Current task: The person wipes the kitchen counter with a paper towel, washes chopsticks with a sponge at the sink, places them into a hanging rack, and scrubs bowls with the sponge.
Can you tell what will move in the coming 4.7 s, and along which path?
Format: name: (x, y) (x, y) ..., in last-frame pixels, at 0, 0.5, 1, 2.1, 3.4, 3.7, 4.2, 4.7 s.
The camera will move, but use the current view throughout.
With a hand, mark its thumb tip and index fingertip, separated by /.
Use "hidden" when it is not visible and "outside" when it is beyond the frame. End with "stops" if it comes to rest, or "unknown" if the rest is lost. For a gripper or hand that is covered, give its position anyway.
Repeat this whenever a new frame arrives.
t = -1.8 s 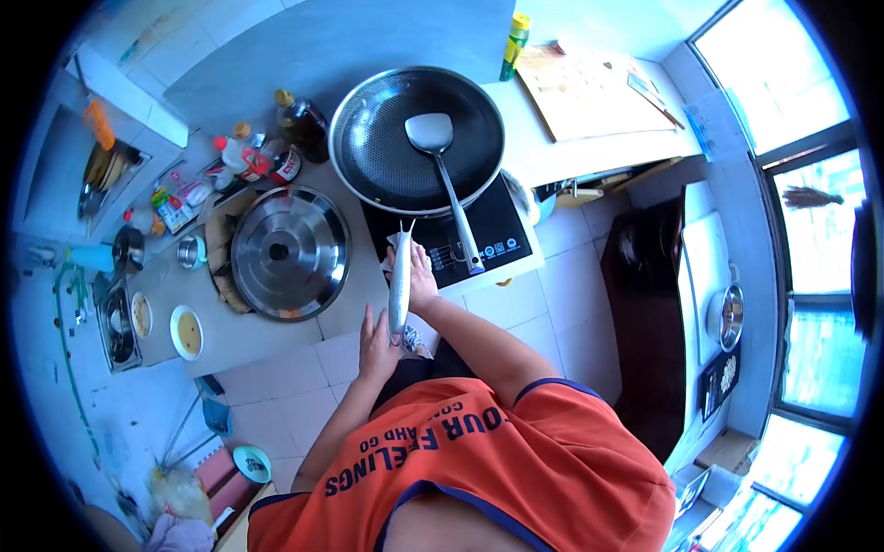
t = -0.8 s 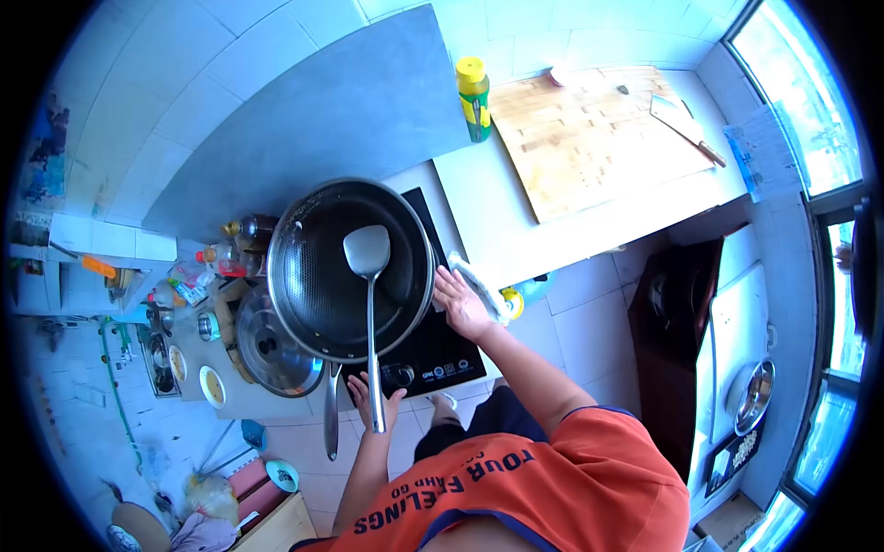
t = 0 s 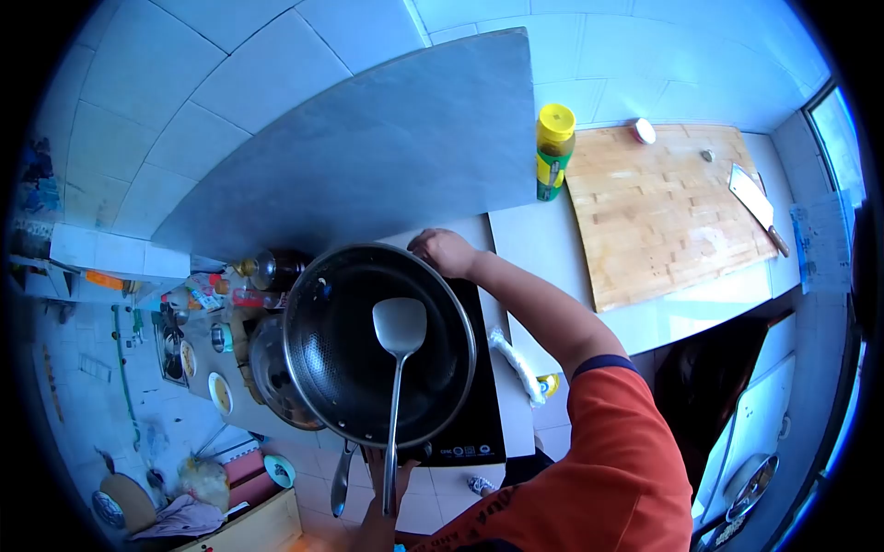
white paper towel: (418, 246) (434, 239) (492, 267) (308, 494) (299, 424) (333, 422) (331, 422) (298, 325)
large steel wok lid: (280, 373) (280, 373) (280, 373) (280, 373) (189, 441) (232, 476) (324, 363) (318, 359)
left hand: (419, 464)/(385, 435) (421, 462)/(392, 433) (418, 462)/(376, 438) (307, 495)/(317, 487) (302, 444)/(300, 431) (343, 457)/(337, 435) (338, 450)/(330, 427) (318, 343)/(298, 321)
right hand: (424, 263)/(414, 259) (473, 241)/(451, 244) (517, 260)/(506, 248) (304, 510)/(306, 501) (173, 437)/(170, 412) (229, 494)/(219, 466) (312, 363)/(314, 342) (310, 353)/(310, 334)

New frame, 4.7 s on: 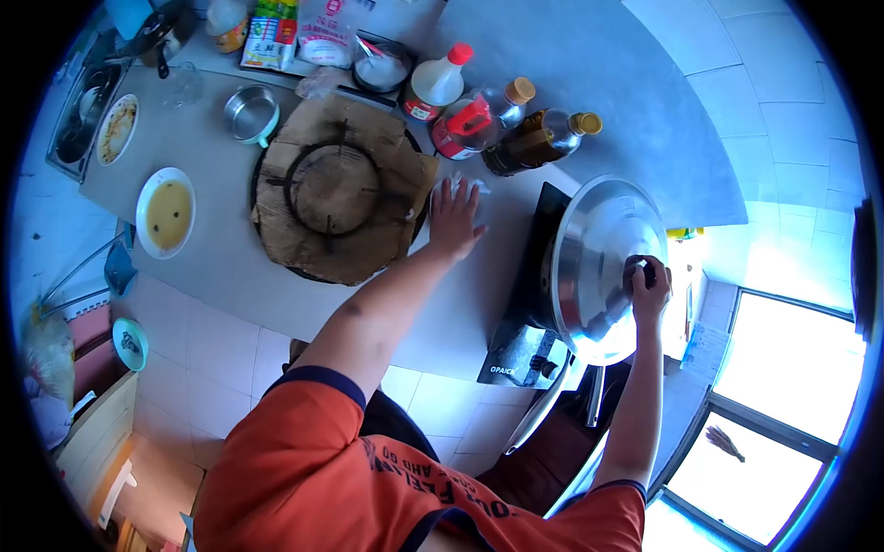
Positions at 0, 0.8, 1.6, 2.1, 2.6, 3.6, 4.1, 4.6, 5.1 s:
white paper towel: (463, 189) (272, 285) (180, 167) (150, 113) (169, 196) (123, 159) (95, 146) (109, 156) (124, 73)
white bowl of yellow broth: (166, 213) (166, 213) (167, 209) (204, 205) (213, 214) (186, 193) stops
white bowl with orange sauce residue: (117, 128) (117, 128) (117, 128) (117, 128) (117, 128) (117, 128) (117, 128) (118, 144) (135, 167)
left hand: (485, 226)/(474, 187) (280, 332)/(273, 293) (168, 302)/(173, 270) (162, 139)/(158, 116) (171, 232)/(172, 197) (118, 205)/(118, 170) (93, 172)/(100, 149) (102, 194)/(114, 167) (121, 104)/(121, 78)
right hand: (641, 270)/(647, 257) (431, 317)/(432, 297) (177, 247)/(187, 239) (211, 252)/(224, 245) (219, 261)/(232, 252) (189, 230)/(199, 223) (109, 160)/(117, 160) (111, 181)/(121, 177) (129, 207)/(140, 206)

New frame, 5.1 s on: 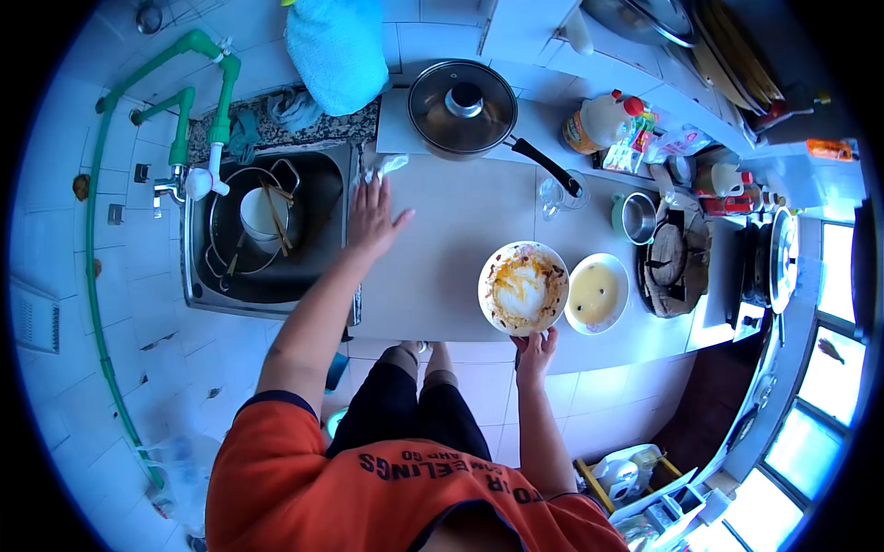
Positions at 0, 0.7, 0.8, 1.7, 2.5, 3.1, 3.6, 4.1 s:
white paper towel: (384, 167) (392, 250) (448, 258) (345, 151) (203, 298) (235, 224) (253, 193) (250, 205)
left hand: (410, 212)/(383, 175) (435, 298)/(412, 260) (466, 307)/(454, 269) (347, 193)/(351, 163) (195, 312)/(201, 301) (232, 218)/(238, 200) (256, 191)/(269, 189) (255, 196)/(271, 201)
right hand: (536, 330)/(542, 322) (533, 319)/(540, 309) (535, 319)/(540, 309) (465, 355)/(465, 345) (226, 228)/(229, 205) (197, 201)/(192, 193) (254, 197)/(265, 178) (223, 214)/(235, 214)

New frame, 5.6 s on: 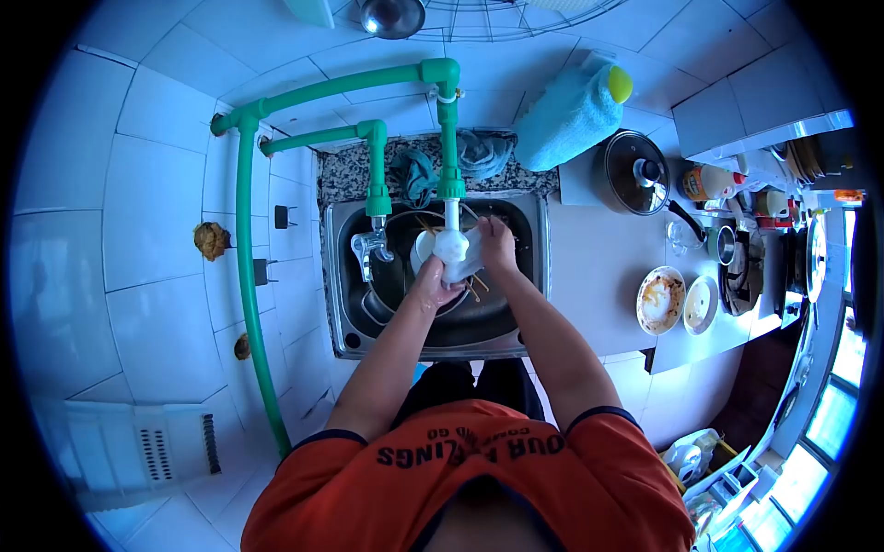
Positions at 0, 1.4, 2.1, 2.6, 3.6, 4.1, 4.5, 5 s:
white paper towel: (466, 255) (468, 277) (468, 261) (463, 265) (453, 275) (395, 328) (405, 325) (435, 327)
left hand: (448, 242)/(462, 245) (466, 244)/(478, 250) (446, 231)/(463, 224) (448, 231)/(456, 245) (417, 262)/(430, 282) (390, 326)/(387, 302) (413, 338)/(396, 302) (456, 350)/(433, 309)
right hand: (480, 225)/(479, 228) (466, 237)/(472, 228) (520, 267)/(513, 256) (504, 311)/(498, 303) (481, 308)/(470, 294) (451, 255)/(441, 244) (447, 254)/(450, 236) (449, 328)/(452, 312)

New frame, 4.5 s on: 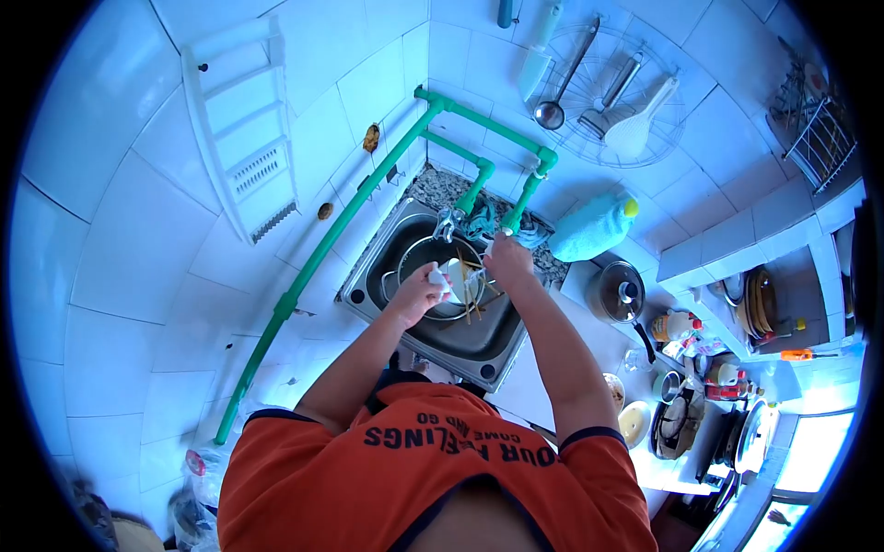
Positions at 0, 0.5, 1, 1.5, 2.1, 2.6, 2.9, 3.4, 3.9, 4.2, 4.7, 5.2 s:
white paper towel: (438, 280) (469, 279) (482, 283) (437, 273) (277, 259) (317, 268) stops
bunch of wooden chopsticks: (467, 286) (467, 286) (467, 286) (467, 286) (467, 286) (467, 286) (471, 273) (455, 264) (468, 265) (461, 256) (475, 282) (472, 289)
left hand: (443, 287)/(441, 264) (477, 296)/(476, 267) (443, 297)/(444, 287) (428, 309)/(424, 300) (326, 289)/(315, 273) (380, 307)/(380, 304) (468, 299)/(460, 308) (444, 284)/(441, 292) (447, 303)/(445, 299) (448, 290)/(436, 290) (444, 319)/(440, 308) (444, 319)/(443, 311)
right hand: (492, 253)/(500, 244) (482, 278)/(487, 273) (520, 272)/(520, 269) (466, 247)/(467, 243) (291, 270)/(289, 260) (417, 289)/(413, 278) (486, 282)/(491, 273) (482, 317)/(475, 322) (482, 305)/(480, 310) (477, 310)/(476, 316) (478, 306)/(475, 313) (518, 302)/(521, 305)

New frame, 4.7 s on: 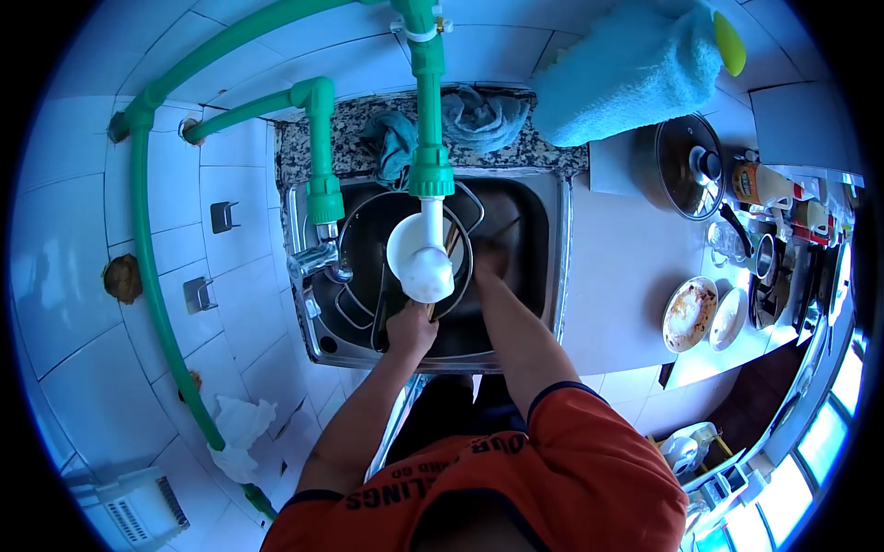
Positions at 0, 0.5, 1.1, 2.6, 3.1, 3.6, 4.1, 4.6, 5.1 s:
bunch of wooden chopsticks: (445, 269) (448, 281) (412, 320) (457, 303) (457, 306) (420, 307) (401, 281) (422, 308) (448, 295)
single wooden chopstick: (501, 232) (508, 290) (466, 375) hidden hidden hidden hidden hidden hidden
yellow dish sponge: hidden hidden hidden hidden (387, 276) (419, 258) (419, 227) (441, 308) (452, 322)
left hand: (438, 319)/(424, 309) (438, 318)/(431, 308) (437, 307)/(453, 312) (397, 263)/(397, 255) (391, 278)/(390, 284) (413, 282)/(431, 287) (409, 306)/(410, 310) (418, 321)/(428, 333) (426, 327)/(440, 350)
right hand: (480, 241)/(482, 249) (529, 271)/(537, 271) (479, 392)/(470, 388) (456, 284)/(453, 288) (448, 302)/(449, 292) (433, 264)/(438, 243) (426, 254)/(420, 234) (447, 297)/(450, 273) (468, 298)/(429, 306)

